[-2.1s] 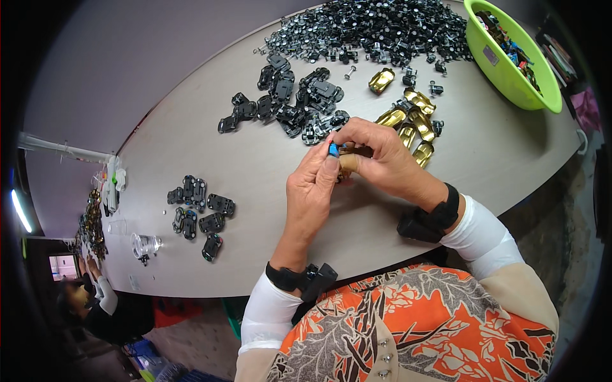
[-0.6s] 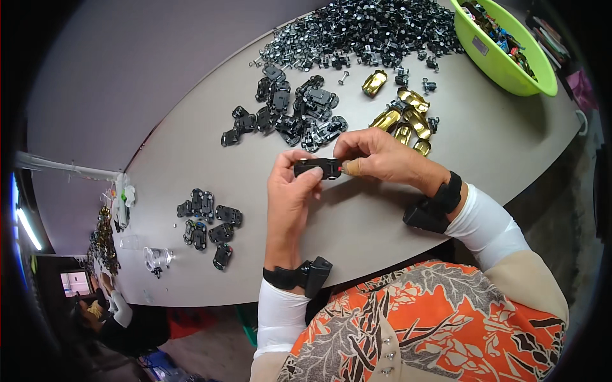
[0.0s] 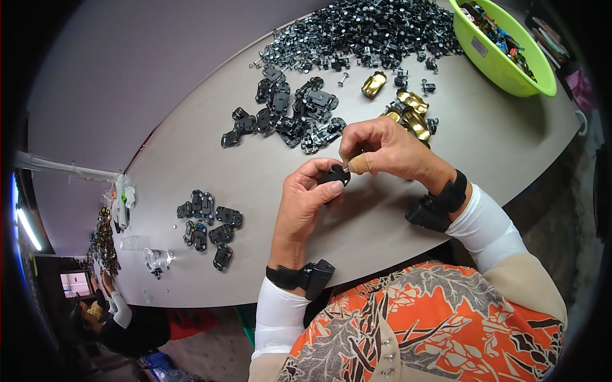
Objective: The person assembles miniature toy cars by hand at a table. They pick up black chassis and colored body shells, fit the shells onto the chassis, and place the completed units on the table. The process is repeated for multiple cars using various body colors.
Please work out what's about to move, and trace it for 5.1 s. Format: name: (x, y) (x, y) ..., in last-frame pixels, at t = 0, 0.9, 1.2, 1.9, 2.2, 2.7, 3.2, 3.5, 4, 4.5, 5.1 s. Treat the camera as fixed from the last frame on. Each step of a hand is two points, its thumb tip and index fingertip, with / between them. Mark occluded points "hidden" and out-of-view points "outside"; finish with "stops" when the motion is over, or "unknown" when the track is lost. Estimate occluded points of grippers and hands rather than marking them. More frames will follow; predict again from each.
blue and red toy car with black chassis: (334, 176) (271, 209) (260, 217) (237, 234) stops
green and red car body shell with gold interior: (374, 84) (374, 84) (365, 105) (338, 165) (339, 164) (323, 172) (319, 181) (332, 151) (328, 162) (333, 150) (327, 156)
black toy car chassis: (330, 130) (330, 130) (330, 130) (324, 159) (315, 160) (303, 162) (307, 163) (317, 173) stops
left hand: (341, 183)/(338, 165) (276, 213)/(272, 200) (270, 186)/(260, 172) (321, 174)/(321, 153) (326, 175)/(320, 157) (311, 166)/(307, 159) (306, 167)/(309, 165) (315, 169)/(316, 171) (323, 175)/(312, 160) (308, 169)/(307, 151) (314, 171)/(312, 152)
right hand: (354, 169)/(348, 161) (361, 117)/(350, 111) (374, 94)/(363, 91) (350, 141)/(346, 133) (344, 136)/(344, 131) (349, 165)/(328, 162) (337, 181)/(327, 176) (342, 175)/(332, 150) (335, 181)/(325, 155) (337, 168)/(331, 141) (333, 173)/(329, 149)

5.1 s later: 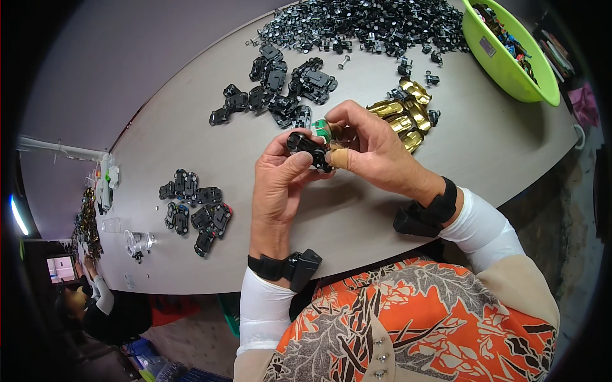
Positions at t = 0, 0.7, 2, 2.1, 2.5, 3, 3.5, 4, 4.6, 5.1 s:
green and red car body shell with gold interior: (324, 137) (320, 150) hidden hidden (318, 156) (324, 161) hidden hidden hidden hidden
black toy car chassis: (309, 152) (316, 157) (327, 166) (329, 167) (311, 156) (321, 167) (329, 170) (271, 197) (219, 203) (219, 203)
black and yellow car body shell with gold interior: (384, 110) (384, 110) (384, 110) (384, 110) (384, 110) (384, 110) (384, 110) (384, 110) (367, 103) (345, 135)
black toy car chassis: (302, 119) (302, 119) (302, 119) (302, 119) (302, 119) (302, 119) (302, 119) (302, 119) (308, 119) (325, 142)
red and yellow car body shell with gold interior: hidden hidden hidden hidden hidden hidden hidden hidden (355, 109) (338, 104)
left hand: (308, 153)/(306, 132) (322, 157)/(317, 134) (339, 173)/(338, 166) (341, 175)/(343, 168) (312, 154)/(306, 139) (328, 160)/(331, 150) (341, 177)/(343, 168) (277, 205)/(276, 195) (306, 136)/(294, 121) (337, 151)/(328, 129)
right hand: (328, 156)/(326, 130) (331, 163)/(313, 136) (350, 161)/(341, 157) (348, 163)/(340, 158) (344, 160)/(332, 156) (350, 149)/(347, 145) (348, 169)/(342, 167) (344, 178)/(328, 174) (363, 110)/(355, 90) (357, 117)/(344, 99)

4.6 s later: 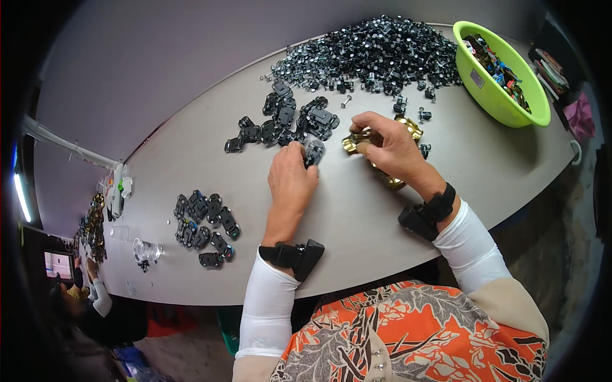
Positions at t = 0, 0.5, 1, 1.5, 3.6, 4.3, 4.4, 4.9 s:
black and yellow car body shell with gold interior: (363, 139) (344, 168) (334, 166) (339, 166) (332, 165) (335, 167) stops
black toy car chassis: (313, 153) (326, 173) (322, 179) (327, 179) (330, 172) (333, 175) stops
red and yellow car body shell with gold interior: (354, 145) (339, 140) (350, 142) (349, 134) stops
left hand: (311, 168)/(301, 153) (337, 181)/(330, 162) (322, 172)/(321, 162) (322, 172)/(326, 159) (334, 177)/(330, 153) stops
right hand: (361, 146)/(354, 127) (354, 152)/(344, 136) (355, 159)/(344, 139) (352, 174)/(342, 153) (344, 177)/(336, 157) (342, 183)/(334, 161) stops

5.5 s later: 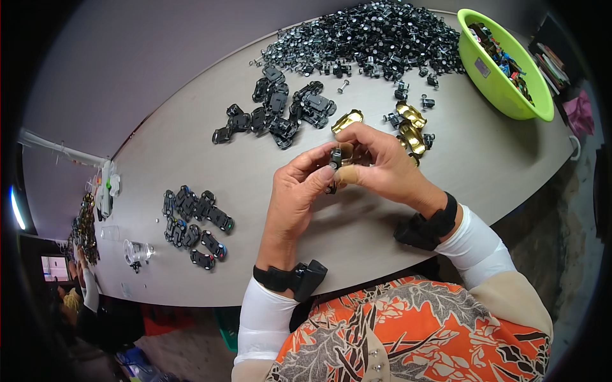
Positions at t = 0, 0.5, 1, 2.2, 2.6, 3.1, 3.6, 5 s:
black toy car chassis: (333, 172) (333, 179) (329, 176) (337, 183) (317, 195) (232, 220) stops
red and yellow car body shell with gold interior: (347, 121) (347, 121) (347, 121) (347, 121) (347, 121) (342, 131) (337, 142) (337, 150)
black toy car chassis: (283, 132) (283, 132) (283, 132) (283, 132) (283, 132) (295, 142) (308, 153) (327, 171)
left hand: (332, 168)/(336, 147) (345, 187)/(342, 171) (334, 179)/(339, 165) (348, 188)/(351, 179) (322, 200)/(324, 195) (270, 146)/(269, 125) (317, 154)/(306, 144) (336, 178)/(327, 150)
right hand: (342, 167)/(338, 151) (358, 177)/(351, 175) (353, 169)/(346, 167) (357, 180)/(351, 177) (338, 193)/(330, 188) (344, 138)/(329, 131) (343, 132)/(342, 125) (347, 163)/(335, 147)

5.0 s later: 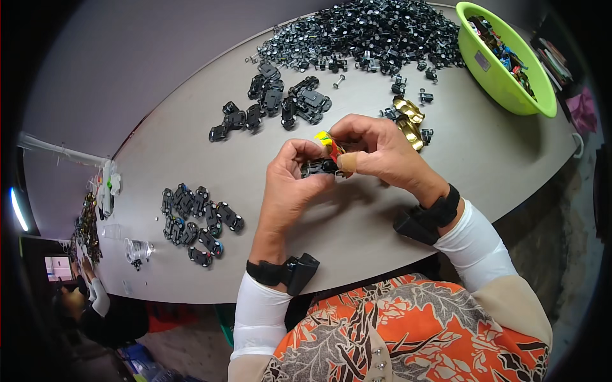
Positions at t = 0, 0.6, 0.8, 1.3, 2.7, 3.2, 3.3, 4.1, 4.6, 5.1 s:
red and yellow car body shell with gold interior: (330, 147) (345, 131) (343, 130) (329, 140) (330, 152) (331, 168) (330, 170) (325, 169) (322, 169) (328, 169)
black toy car chassis: (320, 168) (316, 157) (314, 156) (315, 155) (325, 162) (326, 173) (325, 175) (326, 177) (316, 165) (328, 178)
left hand: (331, 175)/(321, 147) (312, 162)/(307, 131) (310, 159)/(303, 128) (315, 160)/(305, 128) (326, 162)/(322, 135) (335, 177)/(336, 166) (334, 178)/(335, 168) (340, 181)/(338, 177) (319, 164)/(315, 149) (334, 175)/(335, 162)
right hand: (340, 160)/(327, 143) (351, 141)/(338, 118) (348, 141)/(340, 114) (339, 156)/(335, 129) (341, 164)/(339, 138) (349, 168)/(344, 168) (345, 168)/(341, 167) (347, 175)/(345, 172) (345, 176)/(335, 172) (347, 166)/(343, 162)

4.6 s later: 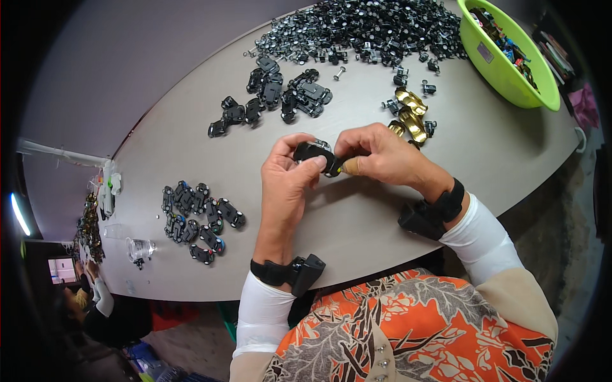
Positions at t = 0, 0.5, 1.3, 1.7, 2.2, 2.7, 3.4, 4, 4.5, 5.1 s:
black toy car chassis: (318, 159) (331, 172) (331, 181) (241, 191) (232, 194) stops
black toy car chassis: (320, 145) (320, 145) (320, 145) (320, 145) (314, 144) (309, 161) (317, 157) (330, 150) stops
green and red car body shell with gold interior: hidden hidden (393, 135) (383, 131) (370, 127) (333, 158) (337, 149) (341, 140) (342, 133) (335, 137)
left hand: (321, 158)/(317, 143) (337, 169)/(337, 155) (340, 187)/(340, 183) (239, 196)/(235, 181) (307, 150)/(303, 135) (325, 149)/(313, 133) (320, 153)/(320, 126) (332, 149)/(320, 121) (321, 144)/(315, 121) (330, 149)/(325, 122)
right hand: (348, 170)/(338, 165) (350, 160)/(346, 155) (345, 179)/(345, 173) (373, 127)/(361, 121) (383, 121)/(377, 119) (345, 138)/(348, 133) (344, 146)/(345, 128) (348, 146)/(347, 131) (347, 142)/(347, 123) (345, 149)/(344, 132)

